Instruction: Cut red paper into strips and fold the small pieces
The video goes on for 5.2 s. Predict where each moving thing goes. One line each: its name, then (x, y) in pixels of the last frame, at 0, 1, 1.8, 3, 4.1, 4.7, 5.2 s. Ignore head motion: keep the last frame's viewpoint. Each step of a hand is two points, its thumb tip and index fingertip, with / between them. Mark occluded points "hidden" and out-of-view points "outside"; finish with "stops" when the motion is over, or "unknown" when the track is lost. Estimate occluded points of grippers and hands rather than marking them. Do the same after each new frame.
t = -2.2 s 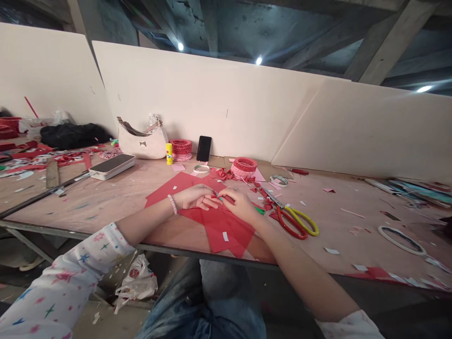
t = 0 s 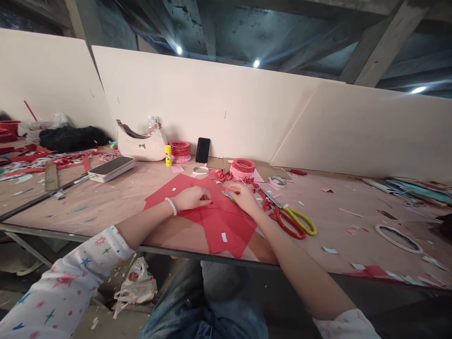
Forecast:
red paper sheet: (194, 212) (193, 209) (192, 214) (193, 215) (192, 213) (192, 210) (183, 212)
small green-handled scissors: (256, 209) (256, 209) (256, 209) (256, 209) (256, 209) (256, 209) (234, 199)
left hand: (212, 202)/(208, 203) (209, 193)/(206, 195) (212, 189)/(210, 197) (217, 198)/(204, 202) (213, 193)/(201, 198) (213, 188)/(207, 195) (201, 196)/(198, 197)
right hand: (231, 193)/(227, 188) (227, 192)/(225, 194) (220, 198)/(218, 188) (221, 192)/(218, 194) (222, 193)/(218, 192) (217, 197)/(220, 205) (238, 204)/(233, 194)

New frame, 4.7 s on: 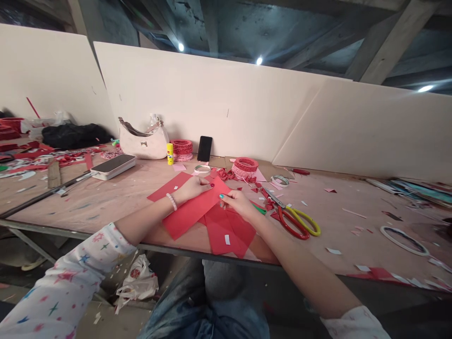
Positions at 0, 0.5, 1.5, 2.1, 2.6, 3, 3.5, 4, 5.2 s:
red paper sheet: (195, 209) (186, 210) (186, 212) (177, 216) (177, 216) (177, 216) (184, 212) (178, 204) (177, 205)
small green-handled scissors: (257, 207) (237, 198) (229, 207) (229, 207) (230, 211) (231, 211) (230, 210) (229, 209) (226, 203)
left hand: (216, 187)/(209, 194) (203, 195)/(200, 196) (204, 196)/(214, 194) (213, 212)/(218, 198) (208, 213)/(218, 199) (208, 213)/(218, 199) (209, 199)/(213, 193) (208, 204)/(211, 193) (208, 204)/(210, 193)
right hand: (220, 196)/(222, 204) (240, 203)/(236, 193) (236, 213)/(223, 208) (235, 213)/(221, 206) (235, 216)/(221, 209) (236, 214)/(222, 208) (237, 212)/(222, 208) (236, 210)/(222, 206) (229, 203)/(218, 200)

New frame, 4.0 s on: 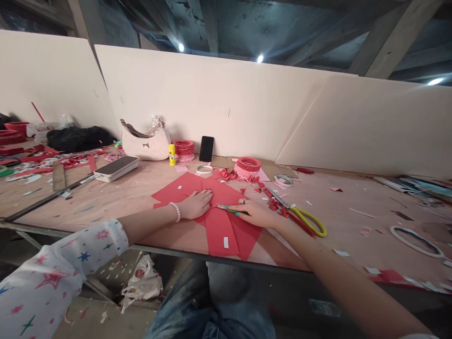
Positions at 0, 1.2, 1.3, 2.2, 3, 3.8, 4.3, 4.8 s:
red paper sheet: (181, 205) (180, 206) (180, 206) (186, 207) (197, 211) (198, 216) stops
small green-handled scissors: (232, 210) (229, 204) (227, 202) hidden (259, 204) stops
left hand: (211, 204)/(214, 194) (211, 204)/(213, 194) (210, 204)/(213, 194) (207, 198)/(210, 189) (221, 190)/(220, 187) (225, 194)/(226, 194) (225, 194)/(226, 196) (224, 196)/(223, 199)
right hand: (239, 211)/(225, 207) (232, 204)/(220, 200) (233, 204)/(222, 200) unknown

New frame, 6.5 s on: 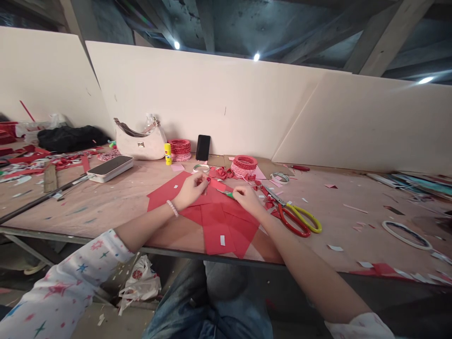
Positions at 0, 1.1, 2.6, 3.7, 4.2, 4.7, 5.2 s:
small red paper strip: (220, 186) (217, 195) (218, 197) (219, 199) (220, 199) (219, 200) (219, 203)
left hand: (212, 181)/(208, 186) (217, 192)/(215, 197) (219, 196)/(219, 204) (220, 198)/(219, 207) (218, 200)/(219, 206) (215, 199)/(216, 206) (215, 206)/(221, 205)
right hand: (234, 193)/(237, 199) (228, 197)/(220, 196) (223, 195)/(220, 197) (224, 197)/(222, 198) (225, 201)/(225, 203) stops

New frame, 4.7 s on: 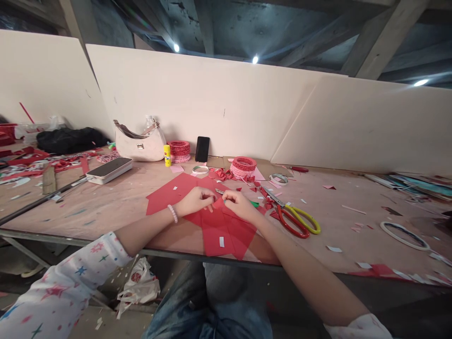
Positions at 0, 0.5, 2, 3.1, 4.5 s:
right hand: (226, 202)/(226, 204) (225, 202)/(224, 205) (221, 201)/(219, 202) (222, 205)/(219, 203) (224, 199)/(219, 194)

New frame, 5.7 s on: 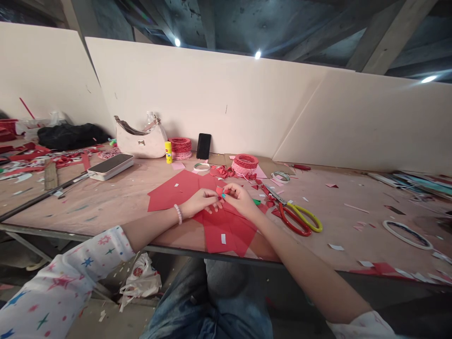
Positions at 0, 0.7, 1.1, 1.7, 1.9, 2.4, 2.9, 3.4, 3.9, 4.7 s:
right hand: (222, 195)/(223, 193) (222, 194)/(222, 192) (223, 197)/(221, 189) (235, 191)/(231, 184) (227, 194)/(221, 193) (223, 194)/(221, 198) (223, 195)/(223, 201) (226, 195)/(223, 196) (223, 198)/(222, 201) (225, 197)/(223, 196)

